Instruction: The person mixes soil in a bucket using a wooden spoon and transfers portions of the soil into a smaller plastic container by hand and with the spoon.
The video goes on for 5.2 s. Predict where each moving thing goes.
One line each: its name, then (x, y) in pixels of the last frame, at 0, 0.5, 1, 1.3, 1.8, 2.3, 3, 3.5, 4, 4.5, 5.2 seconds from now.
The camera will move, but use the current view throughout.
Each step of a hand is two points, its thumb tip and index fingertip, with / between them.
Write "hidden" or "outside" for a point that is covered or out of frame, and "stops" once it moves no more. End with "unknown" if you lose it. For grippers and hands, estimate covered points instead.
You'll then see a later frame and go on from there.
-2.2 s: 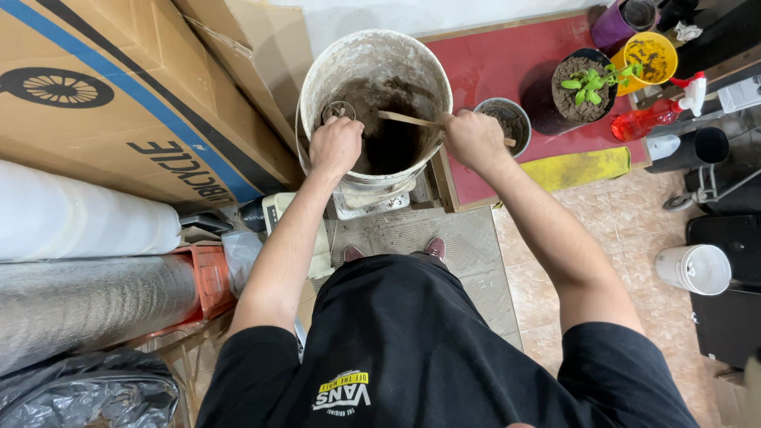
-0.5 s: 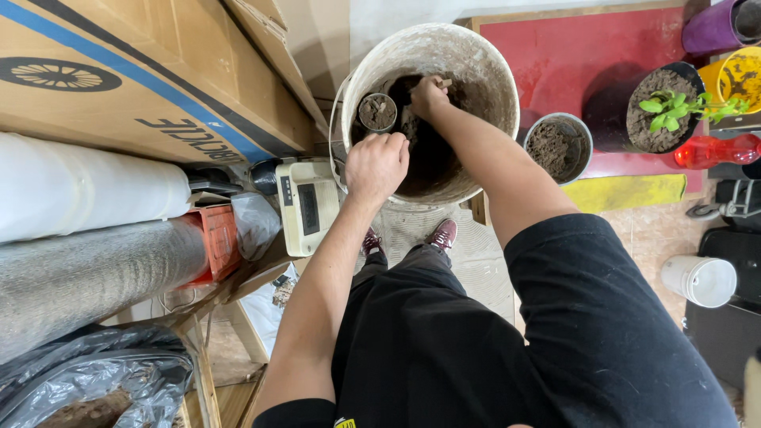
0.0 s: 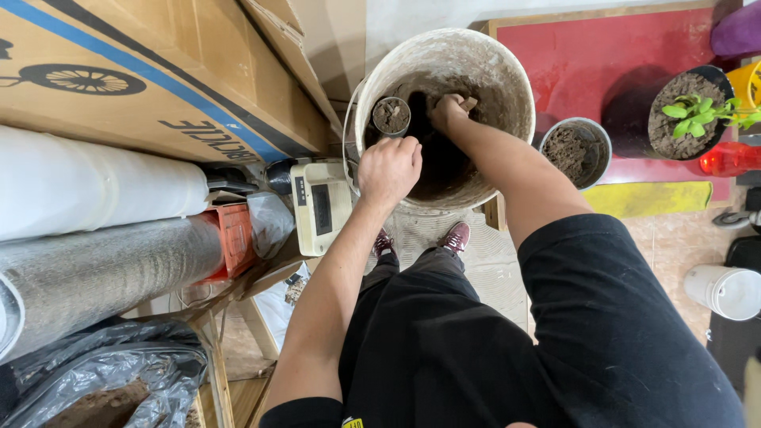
dirty white bucket: (444, 121) (448, 121) (445, 123) (442, 121) (444, 118) (446, 125) (446, 131) (443, 137) (446, 136) (447, 128) (450, 127)
wooden spoon: (449, 114) (456, 113) (456, 103) (452, 102) (444, 118) (463, 133) (501, 147) (532, 163) (574, 165) (682, 170) (632, 164)
left hand: (417, 148)/(410, 157) (421, 147)/(414, 153) (418, 152)/(417, 158) (423, 151)/(412, 162) (419, 158)/(418, 154) (426, 151)/(417, 153) (440, 151)/(427, 138) (440, 158)/(425, 143) (442, 157)/(423, 146) (459, 151)/(434, 143) (527, 159)/(497, 138)
right hand: (449, 118)/(452, 117) (448, 128)/(449, 129) (451, 108)/(455, 115) (440, 105)/(447, 108) (434, 120)/(436, 121) (436, 149)/(447, 150) (454, 157)/(477, 154) (488, 166)/(507, 168) (527, 164)/(546, 175) (644, 159)/(647, 177) (622, 165)/(620, 160)

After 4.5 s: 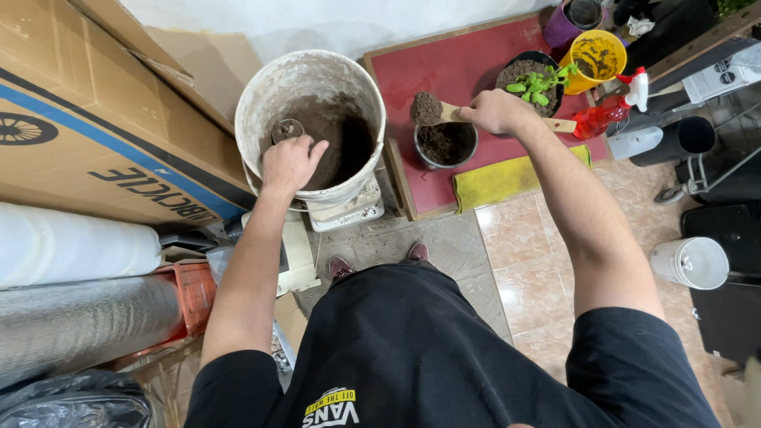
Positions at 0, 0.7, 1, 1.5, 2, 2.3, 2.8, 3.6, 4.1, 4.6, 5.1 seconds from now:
wooden spoon: (490, 118) (490, 138) (497, 142) (500, 145) (501, 145) (503, 144) (491, 145) (494, 135) (494, 146) (490, 147) (496, 141)
left hand: (325, 144)/(310, 145) (391, 144)/(365, 133) (394, 141)/(373, 129) (448, 135)/(436, 115) (451, 131)/(445, 117) (442, 128)/(441, 117) (423, 140)/(425, 130) (424, 152)/(417, 141) stops
right hand: (457, 115)/(474, 132) (481, 140)/(482, 138) (488, 145)/(485, 137) (489, 145)/(485, 138) (488, 144)/(486, 138) (492, 145)/(489, 138) (485, 144)/(473, 139) (475, 131)/(467, 128) (477, 142)/(464, 140) (473, 144)/(473, 150) (486, 143)/(480, 135)

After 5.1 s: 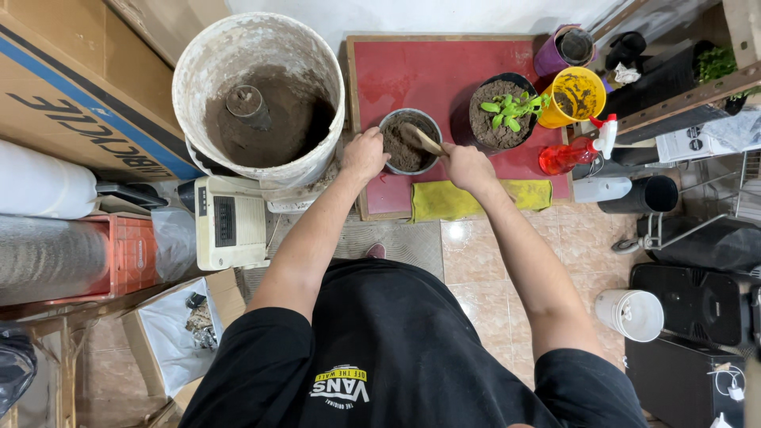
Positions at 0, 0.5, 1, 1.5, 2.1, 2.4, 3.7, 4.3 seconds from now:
dirty white bucket: (258, 100) (258, 101) (275, 104) (268, 101) stops
wooden spoon: (453, 158) (410, 138) (330, 110) (306, 91) (283, 66) (286, 88) (299, 108) (300, 121)
left hand: (389, 157)/(381, 140) (349, 102)/(345, 96) (239, 114)/(237, 111) (231, 108)/(226, 128) (230, 110)/(225, 128) (224, 121)/(228, 125) (231, 117)/(226, 119) (230, 115)/(225, 118)
right hand: (442, 158)/(439, 148) (403, 141)/(404, 129) (330, 117)/(330, 111) (309, 89)/(316, 101) (291, 66)/(304, 77) (288, 86)/(296, 95) (309, 105)/(315, 109) (311, 126)/(319, 134)

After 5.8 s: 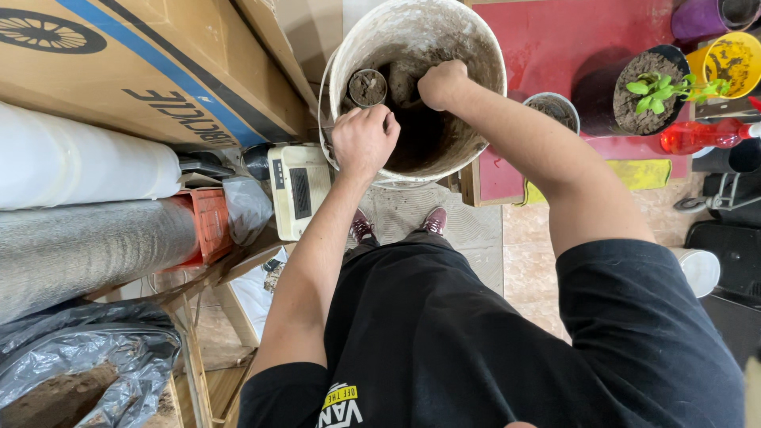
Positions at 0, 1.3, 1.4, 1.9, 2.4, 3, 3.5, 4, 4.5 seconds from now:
wooden spoon: (422, 90) (441, 112) (444, 113) (461, 93) (436, 83) (426, 118) (439, 120) (486, 118) (501, 131)
left hand: (386, 114)/(385, 125) (385, 113)/(383, 126) (385, 113)/(382, 126) (391, 107)/(385, 119) (384, 111)/(380, 125) (385, 110)/(380, 116) (379, 108)/(381, 104) (392, 129)/(399, 100) (422, 136)/(425, 111)
right hand: (443, 92)/(444, 103) (456, 113)/(438, 115) (460, 112)/(450, 110) (486, 95)/(472, 96) (459, 79)/(465, 93) (432, 124)/(432, 118) (459, 119)/(444, 113) (519, 127)/(498, 110) (530, 143)/(512, 127)

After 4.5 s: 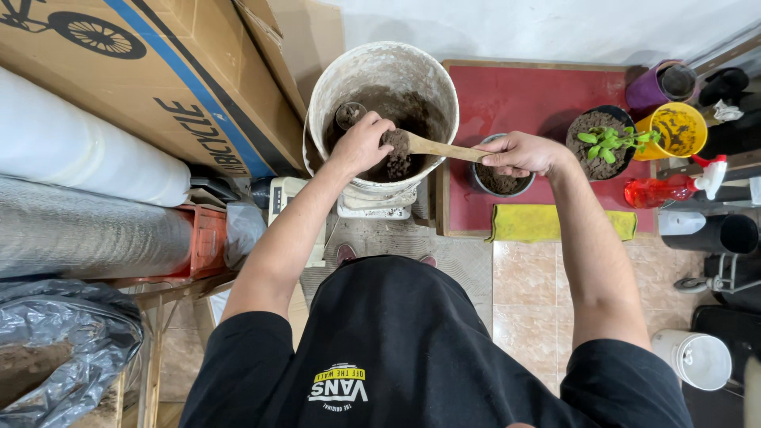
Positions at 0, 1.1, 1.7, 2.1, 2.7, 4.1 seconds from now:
wooden spoon: (459, 152) (464, 157) (458, 160) (455, 158) (439, 128) (410, 143)
left hand: (391, 152)/(394, 130) (386, 141)/(391, 125) (358, 122)/(358, 121) (350, 112)/(356, 116) (359, 126)/(365, 131) (367, 128)/(359, 134)
right hand: (483, 163)/(469, 151) (479, 171)/(473, 153) (472, 175)/(468, 159) (469, 176)/(467, 160) (448, 129)/(441, 127) (417, 144)/(412, 142)

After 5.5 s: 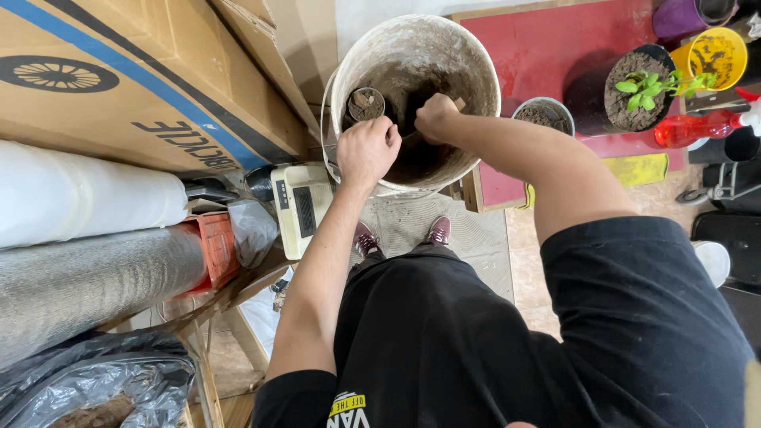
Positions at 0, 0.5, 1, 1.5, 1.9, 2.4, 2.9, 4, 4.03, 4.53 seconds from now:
wooden spoon: (428, 125) (437, 136) (476, 134) (584, 131) (621, 151) (598, 157) (590, 165) (600, 149) (601, 150) (609, 142)
left hand: (393, 128)/(386, 136) (398, 120)/(392, 121) (409, 127)/(399, 120) (459, 113)/(447, 102) (514, 145)/(483, 120) (508, 143)/(478, 123) (506, 137)/(475, 124) stops
right hand: (432, 125)/(438, 128) (426, 141)/(447, 137) (469, 137)/(495, 138) (571, 121)/(623, 145) (617, 159)/(621, 160) (614, 175)/(595, 155) (613, 174)/(590, 163) (603, 151)/(598, 153) (605, 152)/(598, 153) (619, 151)/(600, 143)

